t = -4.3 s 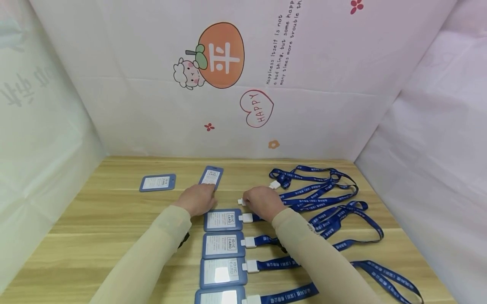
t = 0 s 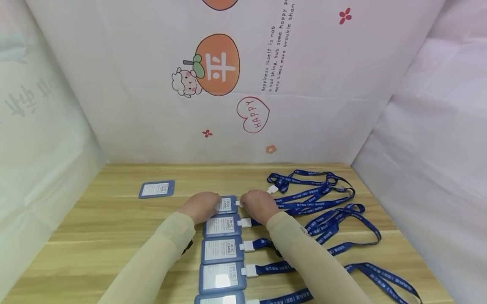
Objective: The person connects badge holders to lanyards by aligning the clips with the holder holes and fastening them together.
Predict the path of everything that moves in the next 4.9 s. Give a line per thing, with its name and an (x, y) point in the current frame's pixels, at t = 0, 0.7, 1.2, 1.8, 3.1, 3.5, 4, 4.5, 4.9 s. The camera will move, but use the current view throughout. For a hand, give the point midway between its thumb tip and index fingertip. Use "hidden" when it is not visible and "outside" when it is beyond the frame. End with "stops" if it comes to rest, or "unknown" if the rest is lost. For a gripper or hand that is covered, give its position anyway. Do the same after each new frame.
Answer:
right hand: (247, 204) (248, 204) (248, 203) (246, 204) (249, 201) (264, 194) (276, 191) (275, 192) (270, 192)

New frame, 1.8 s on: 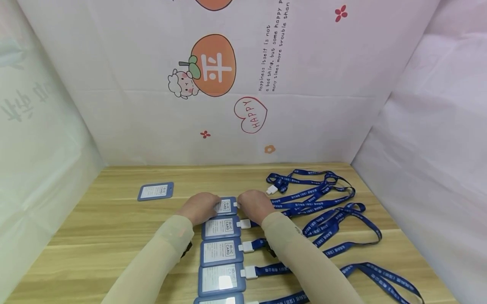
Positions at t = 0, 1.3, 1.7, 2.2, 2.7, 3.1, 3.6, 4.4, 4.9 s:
right hand: (245, 204) (248, 202) (263, 195) (275, 191) (274, 192) (269, 192) (265, 193) (258, 192) (253, 193)

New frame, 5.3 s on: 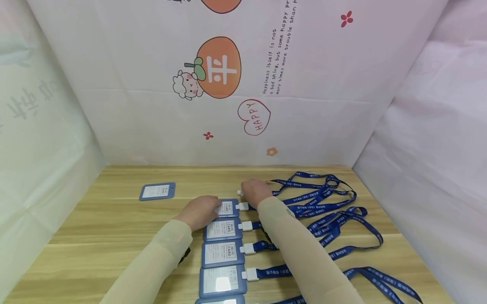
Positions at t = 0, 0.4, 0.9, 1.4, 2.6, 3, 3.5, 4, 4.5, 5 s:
blue badge holder: (157, 191) (157, 191) (157, 191) (158, 191) (177, 191) (184, 191) (192, 190) (198, 190) (199, 191) (204, 191)
left hand: (224, 208) (225, 208) (215, 205) (188, 196) (197, 201) (201, 201) (211, 201) (216, 199) (212, 200) (216, 200)

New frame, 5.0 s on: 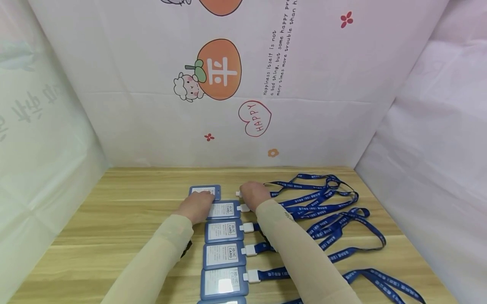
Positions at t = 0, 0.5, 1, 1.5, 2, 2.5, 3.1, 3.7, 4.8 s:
blue badge holder: (205, 193) (209, 193) (212, 193) (213, 193) (215, 193) stops
left hand: (217, 201) (222, 200) (225, 199) (227, 200) stops

